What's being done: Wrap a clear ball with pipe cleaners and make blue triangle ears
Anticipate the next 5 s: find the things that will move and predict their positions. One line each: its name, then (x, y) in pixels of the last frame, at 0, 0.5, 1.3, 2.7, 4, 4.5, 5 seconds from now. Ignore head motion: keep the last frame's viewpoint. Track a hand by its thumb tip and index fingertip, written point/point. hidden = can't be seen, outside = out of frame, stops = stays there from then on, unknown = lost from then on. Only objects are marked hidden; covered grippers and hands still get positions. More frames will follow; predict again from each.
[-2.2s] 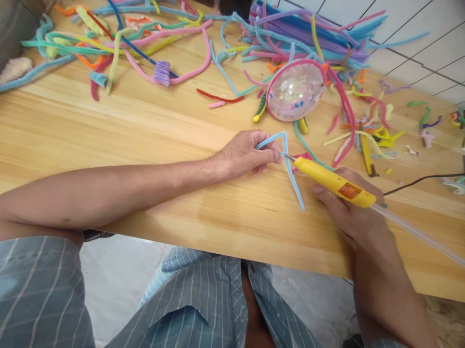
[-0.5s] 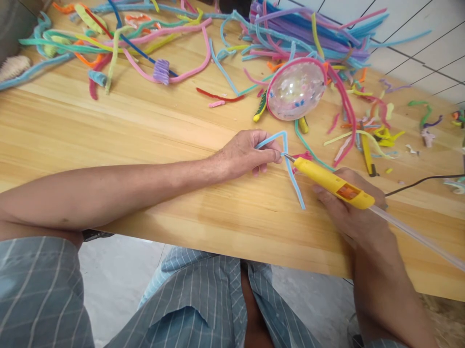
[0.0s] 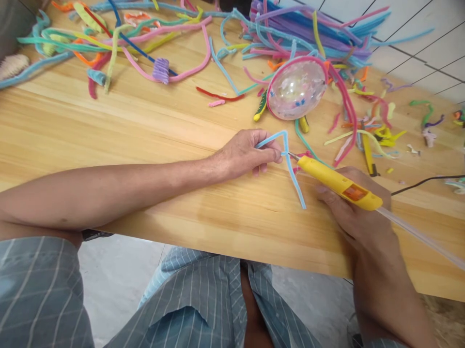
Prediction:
light blue bent pipe cleaner: (287, 155) (287, 155) (287, 155) (289, 154) (294, 157) (295, 157) (298, 158)
yellow hot glue gun: (340, 183) (335, 184) (334, 184) (336, 184) outside outside outside
left hand: (280, 159)/(278, 156) (280, 160)/(278, 157) (281, 160)/(277, 156) (280, 160)/(278, 157) (300, 172)/(281, 164) (295, 175)/(280, 164) (294, 170)/(282, 164)
right hand: (315, 186)/(323, 186) (313, 186)/(323, 189) (315, 187)/(325, 191) (314, 185)/(328, 195) outside (439, 191)/(441, 198) (440, 211)/(454, 212)

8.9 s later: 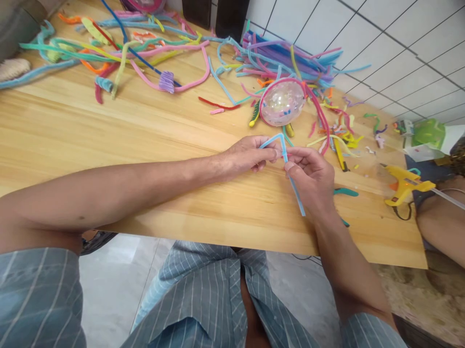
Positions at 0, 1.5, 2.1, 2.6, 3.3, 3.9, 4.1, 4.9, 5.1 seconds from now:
light blue bent pipe cleaner: (285, 155) (285, 157) (284, 160) (284, 161) (284, 162) (285, 165) (285, 165) (289, 162) (288, 155)
left hand: (278, 157)/(276, 157) (278, 156)/(274, 158) (279, 157)/(273, 161) (280, 160)/(273, 163) (281, 160)/(278, 165) (276, 163)/(276, 166) (276, 162)/(276, 166) (275, 165)/(275, 168) (280, 166)/(275, 170)
right hand: (282, 161)/(284, 153) (288, 163)/(290, 152) (280, 167)/(290, 142) (278, 169)/(288, 146) (276, 174)/(278, 154) (276, 175)/(277, 157) (275, 175)/(279, 157) (277, 167)/(288, 168) (273, 164)/(289, 164)

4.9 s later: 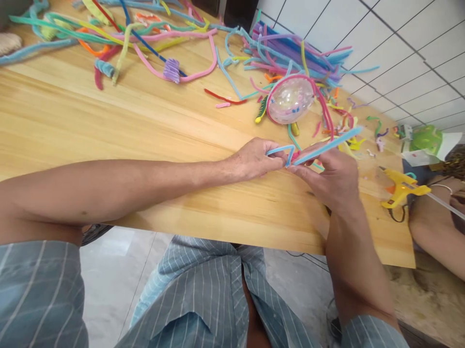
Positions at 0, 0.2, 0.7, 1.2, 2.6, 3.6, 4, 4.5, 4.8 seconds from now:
light blue bent pipe cleaner: (296, 161) (295, 154) (297, 148) (296, 148) (303, 150) (298, 151) stops
left hand: (280, 164)/(280, 167) (286, 165)/(281, 169) (285, 165)/(281, 169) (284, 166)/(280, 170) (283, 170)/(283, 169) (283, 176)/(284, 174) stops
right hand: (283, 166)/(294, 167) (280, 163)/(296, 163) (282, 157)/(295, 154) (281, 160)/(294, 151) (289, 153)/(300, 153) (283, 155)/(294, 156) stops

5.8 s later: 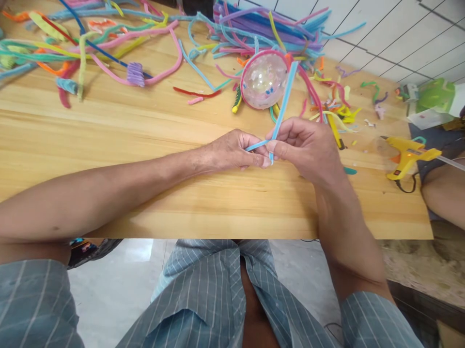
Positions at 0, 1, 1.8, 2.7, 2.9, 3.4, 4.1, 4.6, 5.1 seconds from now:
left hand: (272, 168)/(268, 165) (269, 169)/(264, 167) (271, 162)/(266, 160) (262, 166)/(261, 166) (269, 162)/(264, 164) (264, 137)/(261, 144) (267, 142)/(263, 149) (272, 140)/(264, 147) (272, 152)/(266, 154)
right hand: (258, 147)/(270, 143) (255, 151)/(268, 145) (262, 141)/(273, 137) (263, 139)/(271, 139) (266, 136)/(275, 138) (274, 128)/(281, 132) (266, 133)/(277, 135) (280, 122)/(291, 129) (281, 120)/(292, 129)

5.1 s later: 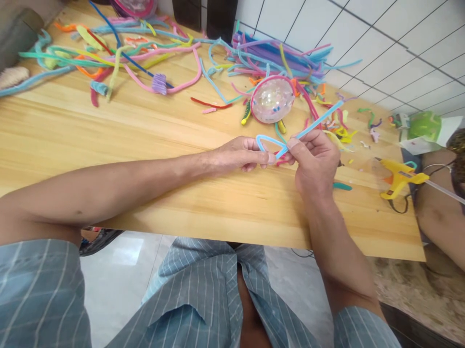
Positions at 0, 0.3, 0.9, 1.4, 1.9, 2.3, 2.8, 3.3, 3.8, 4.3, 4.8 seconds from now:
light blue bent pipe cleaner: (286, 148) (285, 148) (284, 147) (286, 148) (273, 157) (270, 156) (269, 158) (266, 158) (266, 155) (265, 159) (263, 159)
left hand: (276, 162)/(270, 164) (270, 162)/(268, 164) (277, 157)/(266, 163) (270, 139)/(262, 136) (264, 167)/(262, 168) (260, 173)/(259, 175) (260, 177)/(259, 177) (256, 180)/(260, 181) (248, 182)/(260, 178) (249, 189)/(264, 179) (249, 193)/(266, 179)
right hand: (286, 135)/(295, 144) (284, 137)/(293, 144) (280, 140)/(289, 141) (282, 141)/(290, 137) (263, 162)/(272, 157) (260, 165)/(268, 162) (261, 163)/(270, 163) (263, 163)/(270, 161) (263, 159)/(268, 152) (330, 160)/(338, 153) (314, 203)/(321, 177)

